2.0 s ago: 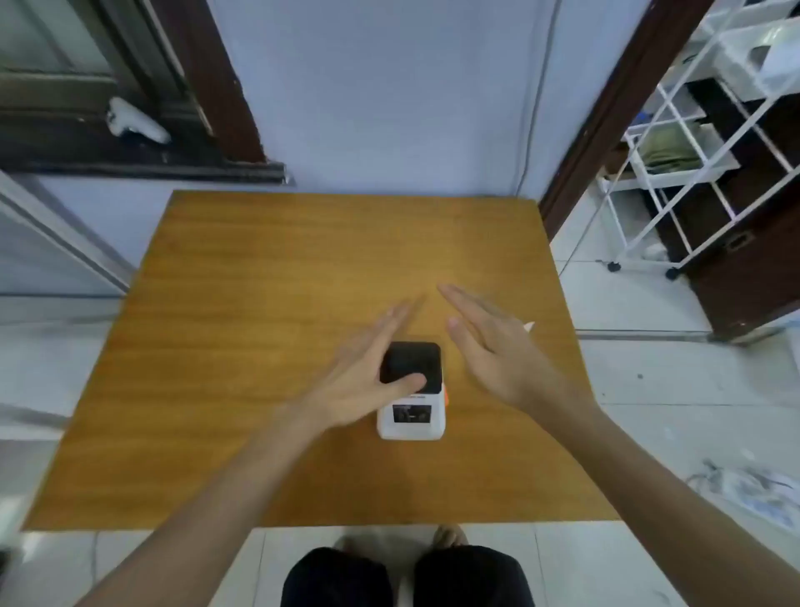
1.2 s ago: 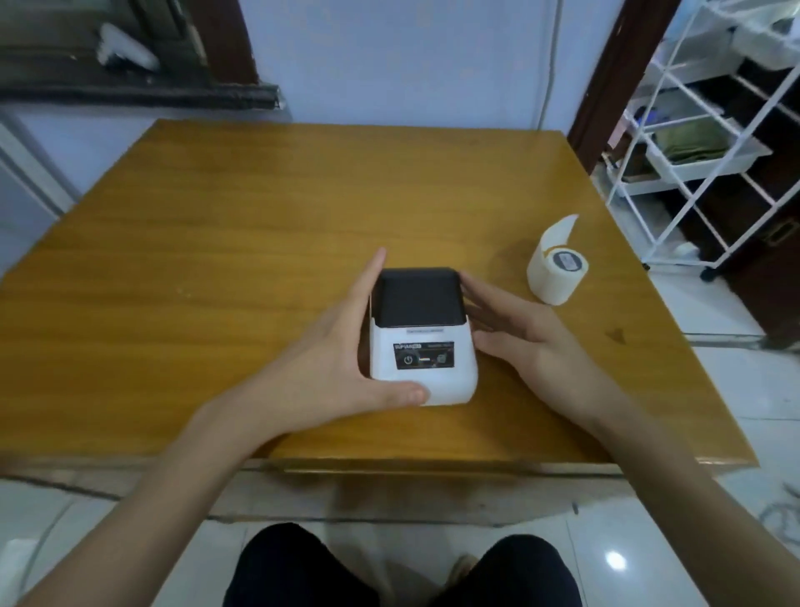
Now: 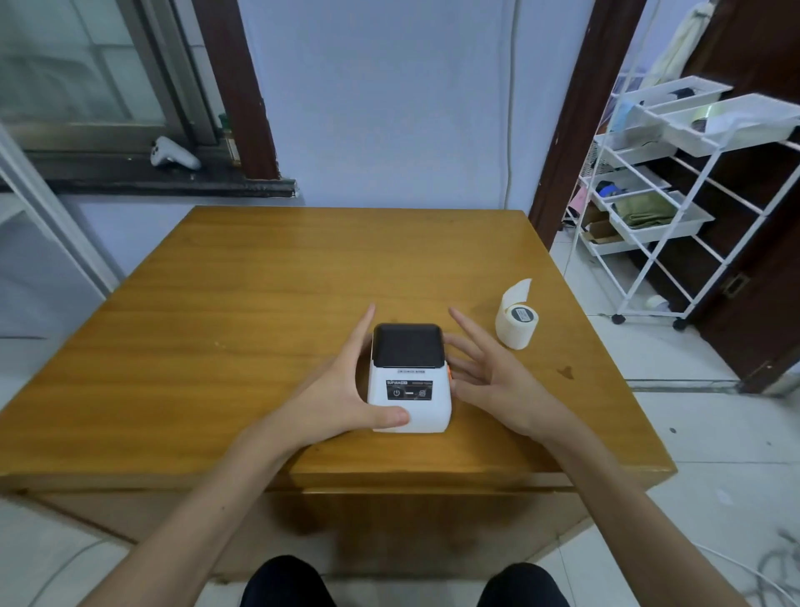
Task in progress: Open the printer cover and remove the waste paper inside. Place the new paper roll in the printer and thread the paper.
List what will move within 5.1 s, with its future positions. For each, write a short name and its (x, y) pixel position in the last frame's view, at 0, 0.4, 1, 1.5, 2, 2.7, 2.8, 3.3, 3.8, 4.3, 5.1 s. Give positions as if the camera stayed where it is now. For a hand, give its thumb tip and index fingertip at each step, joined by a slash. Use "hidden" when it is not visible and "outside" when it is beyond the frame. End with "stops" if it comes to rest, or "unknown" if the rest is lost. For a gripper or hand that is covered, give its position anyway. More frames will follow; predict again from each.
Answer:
thin used white paper roll: hidden hidden hidden (406, 359) (406, 359) (403, 338) (415, 328) (544, 357) hidden hidden hidden
full white label paper roll: (516, 324) (516, 324) (516, 324) (516, 324) (516, 324) (516, 324) (516, 324) (516, 324) (511, 322) (507, 315) (523, 299)
right hand: (448, 388)/(450, 309) (448, 388)/(445, 312) (447, 379)/(443, 312) (446, 311)/(427, 318) (449, 291)/(458, 325) (410, 333)/(403, 334) (428, 324)/(420, 323) (549, 354)/(548, 350) (513, 328)/(508, 308) (512, 326)/(510, 305) (525, 312)/(525, 306)

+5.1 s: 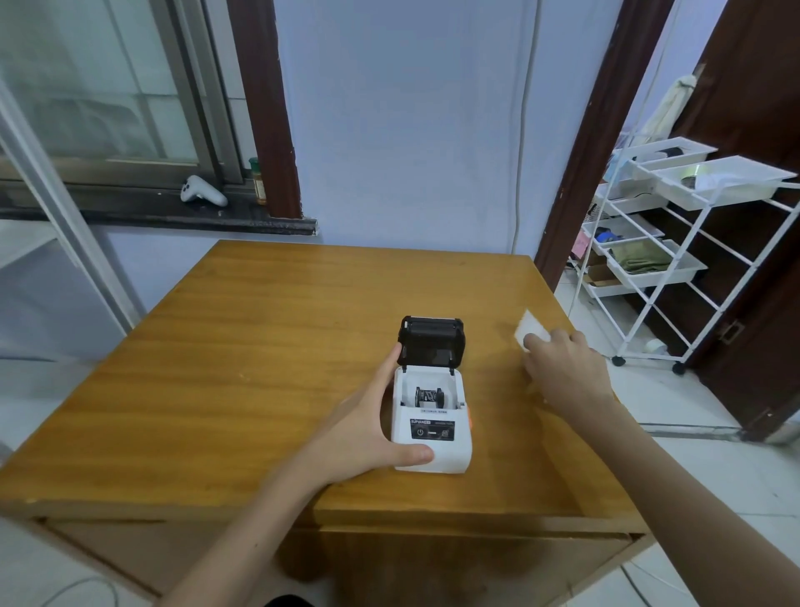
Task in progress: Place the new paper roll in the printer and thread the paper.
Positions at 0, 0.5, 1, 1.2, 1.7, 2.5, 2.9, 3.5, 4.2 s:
full white label paper roll: (531, 340) (515, 362) (451, 375) (424, 378) (413, 373) (412, 365) (402, 364) (407, 369) (434, 376)
left hand: (439, 457)/(403, 339) (438, 456)/(404, 340) (436, 432)/(403, 339) (430, 428)/(415, 362) (411, 401)/(409, 368) (418, 417)/(396, 357) (392, 389)/(382, 369) (396, 392)/(384, 372) (387, 392)/(387, 398)
right hand: (537, 356)/(537, 349) (504, 354)/(497, 349) (450, 360)/(435, 357) (418, 365)/(407, 358) (406, 364)/(396, 357) (411, 350)/(399, 353) (401, 350)/(403, 355) (400, 364)/(395, 352) (425, 361)/(425, 355)

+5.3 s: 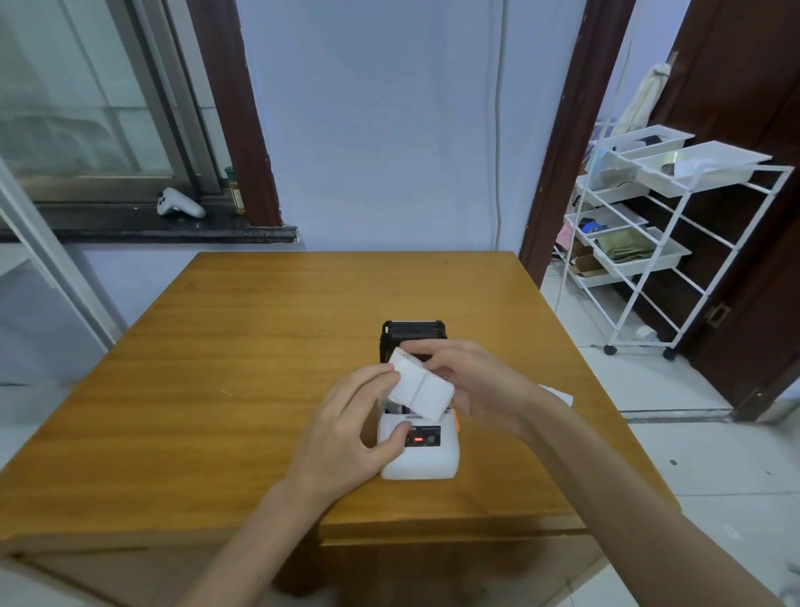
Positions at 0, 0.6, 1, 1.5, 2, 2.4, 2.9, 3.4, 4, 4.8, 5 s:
full white label paper roll: (420, 386) (395, 381) (402, 384) (407, 391) (414, 391) (414, 390) (410, 388) (400, 392) (413, 389) (422, 383) (414, 395)
left hand: (402, 419)/(396, 374) (382, 402)/(376, 368) (379, 402)/(386, 376) (393, 408)/(401, 383) (391, 411)/(397, 384) (391, 413)/(394, 385) (391, 411)/(391, 399) (400, 419)/(387, 390) (405, 416)/(392, 364) (425, 446)/(407, 406) (423, 444)/(396, 407)
right hand: (422, 368)/(398, 351) (404, 368)/(388, 346) (406, 371)/(400, 366) (415, 390)/(401, 377) (419, 385)/(401, 373) (409, 375)/(393, 374) (411, 371)/(390, 370) (404, 366)/(386, 381) (420, 382)/(413, 370) (430, 370)/(424, 373) (422, 381)/(418, 379)

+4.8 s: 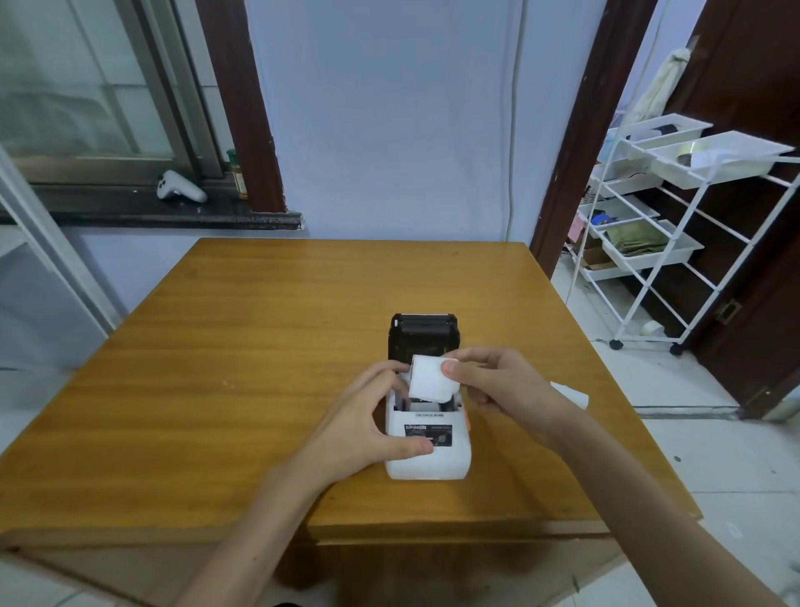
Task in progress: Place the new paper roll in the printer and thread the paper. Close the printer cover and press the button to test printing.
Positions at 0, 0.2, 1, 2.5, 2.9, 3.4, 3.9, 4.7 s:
full white label paper roll: (432, 379) (425, 392) (426, 405) hidden hidden hidden hidden hidden
left hand: (436, 447)/(416, 404) (434, 444)/(405, 405) (434, 444)/(410, 387) (410, 420)/(409, 397) (419, 381)/(411, 352) (423, 395)/(408, 343) (435, 455)/(414, 341) (440, 449)/(412, 340)
right hand: (442, 367)/(434, 369) (433, 378)/(429, 375) (432, 396)/(421, 387) (444, 397)/(424, 378) (446, 382)/(441, 354) (447, 388)/(441, 357) (438, 429)/(451, 355) (454, 387)/(455, 349)

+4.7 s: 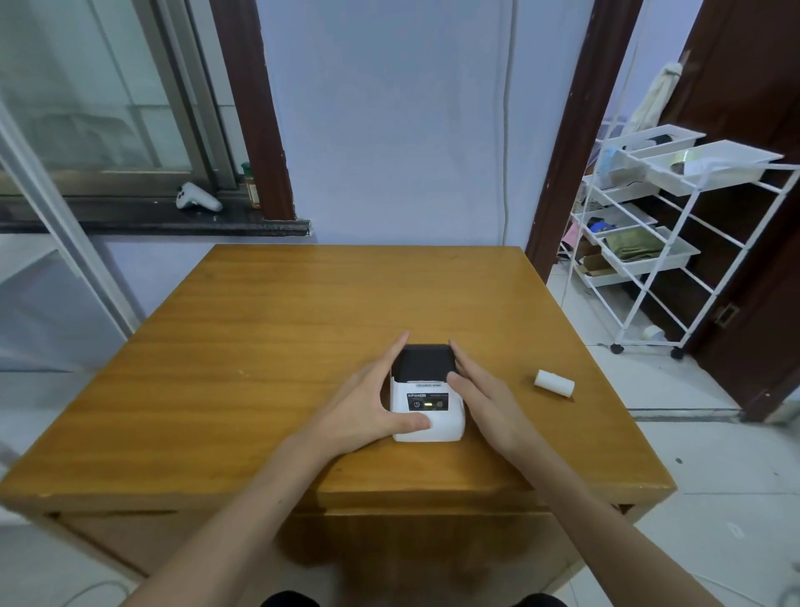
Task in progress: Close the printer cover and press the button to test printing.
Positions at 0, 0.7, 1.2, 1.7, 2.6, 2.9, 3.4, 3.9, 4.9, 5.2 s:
right hand: (448, 370)/(449, 338) (450, 369)/(448, 338) (452, 368)/(450, 336) (451, 369)/(449, 337) (440, 393)/(448, 337) (439, 391)/(449, 337) (453, 369)/(449, 339) stops

